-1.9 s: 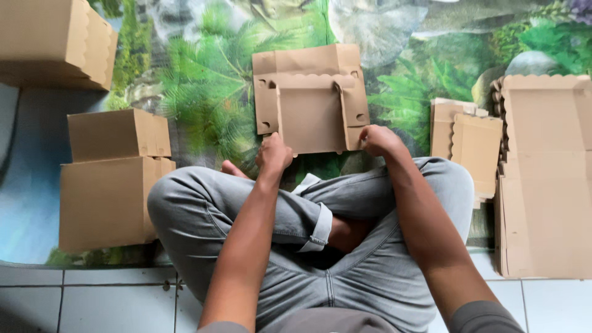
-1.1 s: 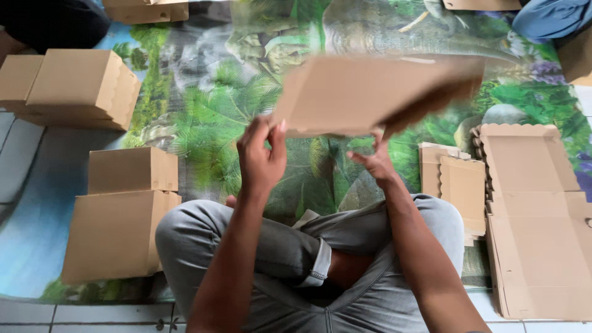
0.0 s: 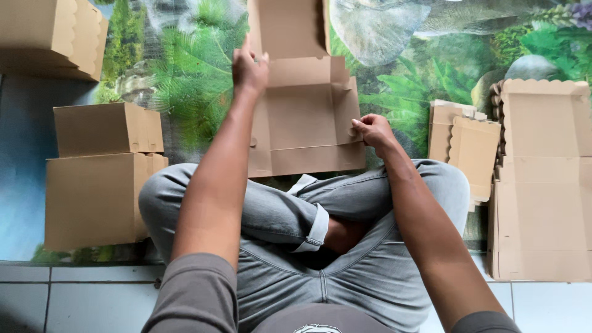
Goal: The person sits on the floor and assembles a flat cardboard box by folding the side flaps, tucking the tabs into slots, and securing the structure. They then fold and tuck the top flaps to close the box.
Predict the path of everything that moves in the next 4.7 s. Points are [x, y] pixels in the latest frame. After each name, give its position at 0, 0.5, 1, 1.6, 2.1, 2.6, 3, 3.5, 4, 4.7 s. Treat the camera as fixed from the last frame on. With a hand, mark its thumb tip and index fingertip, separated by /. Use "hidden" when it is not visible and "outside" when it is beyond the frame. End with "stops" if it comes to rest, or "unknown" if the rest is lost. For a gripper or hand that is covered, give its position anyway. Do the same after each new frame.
left hand: [264, 53]/[244, 32] [277, 132]/[268, 105] [288, 170]/[308, 146] [289, 144]/[283, 133] [288, 141]/[275, 122] [299, 160]/[295, 147] [325, 162]/[325, 148] [326, 160]/[327, 145] [296, 157]/[287, 146] [295, 160]/[287, 156]
right hand: [352, 119]/[357, 126] [354, 138]/[363, 116] [337, 180]/[334, 133] [340, 137]/[345, 131] [336, 147]/[333, 127] [334, 148]/[333, 133] [335, 148]/[333, 134] [343, 142]/[330, 132] [341, 145]/[331, 134] [336, 155]/[331, 121]

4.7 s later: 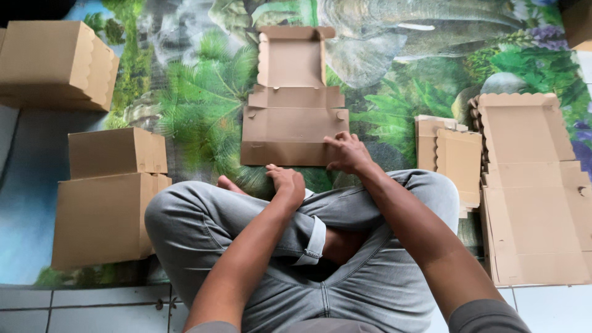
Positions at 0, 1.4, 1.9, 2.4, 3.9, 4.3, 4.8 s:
brown cardboard box blank with scalloped lid: [295, 102] [316, 112] [309, 116] [307, 115] [298, 101] [302, 104] [296, 101]
left hand: [290, 177]/[282, 173] [330, 169]/[316, 144] [339, 177]/[327, 156] [302, 151]/[271, 143] [216, 111]/[242, 117] [274, 156]/[258, 142] [301, 199]/[299, 157]
right hand: [328, 170]/[322, 139] [354, 105]/[396, 84] [335, 145]/[343, 112] [332, 145]/[343, 112] [358, 126]/[350, 122] [352, 138]/[346, 128] [339, 138]/[342, 122]

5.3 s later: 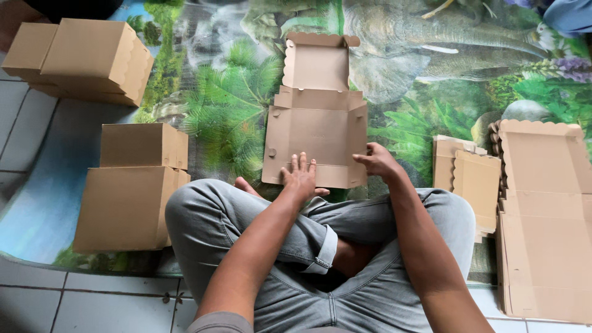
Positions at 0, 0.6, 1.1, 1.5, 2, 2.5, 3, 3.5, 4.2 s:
left hand: [327, 194]/[313, 162] [332, 184]/[329, 161] stops
right hand: [349, 155]/[357, 149] [345, 164]/[334, 158] [352, 132]/[368, 109] [348, 132]/[357, 101] [327, 116]/[342, 102] [335, 103]/[344, 94] [350, 130]/[345, 116] [361, 160]/[345, 144] [372, 191]/[343, 193]

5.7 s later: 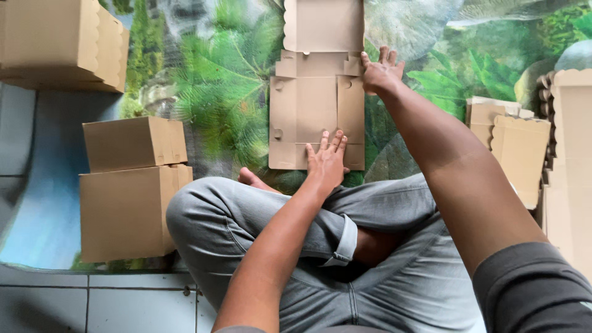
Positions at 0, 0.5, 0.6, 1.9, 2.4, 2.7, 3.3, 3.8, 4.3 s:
brown cardboard box blank with scalloped lid: [319, 78] [320, 81] [319, 82] [322, 84] [335, 82] [340, 80] stops
left hand: [348, 170]/[345, 137] [348, 170]/[344, 138] [347, 171]/[343, 139] [280, 134]/[269, 125] [299, 131]/[294, 120] [324, 143]/[330, 128] [323, 176]/[325, 146] [316, 160]/[314, 138] [319, 130]/[308, 101]
right hand: [383, 85]/[363, 51] [384, 114]/[360, 87] [381, 119]/[360, 96] [355, 164]/[342, 155] [327, 160]/[314, 136] [333, 144]/[329, 117] [329, 169]/[324, 138] [335, 167]/[326, 139] [331, 172]/[325, 142]

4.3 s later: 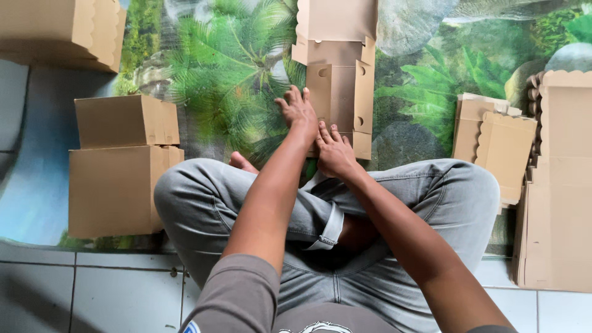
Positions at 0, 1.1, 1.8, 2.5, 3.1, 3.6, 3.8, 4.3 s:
left hand: [312, 120]/[303, 90] [295, 143]/[306, 130] [306, 162]/[302, 137] [310, 100]/[298, 70] [308, 83]/[305, 48] [303, 85]/[308, 48] [299, 92]/[305, 64] [291, 131]/[301, 115]

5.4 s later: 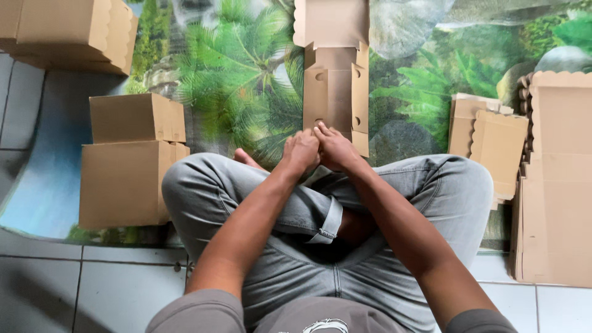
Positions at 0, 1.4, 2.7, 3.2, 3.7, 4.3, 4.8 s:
brown cardboard box blank with scalloped lid: [335, 70] [336, 75] [322, 82] [314, 89] stops
left hand: [315, 149]/[315, 141] [315, 164]/[296, 128] [329, 147]/[329, 143] [352, 143]/[342, 139] [349, 142]/[349, 134] stops
right hand: [319, 155]/[313, 129] [354, 160]/[370, 132] [357, 120]/[371, 125] [345, 134]/[363, 132] [360, 139]/[376, 124] [356, 138]/[365, 125] [354, 139]/[361, 128]

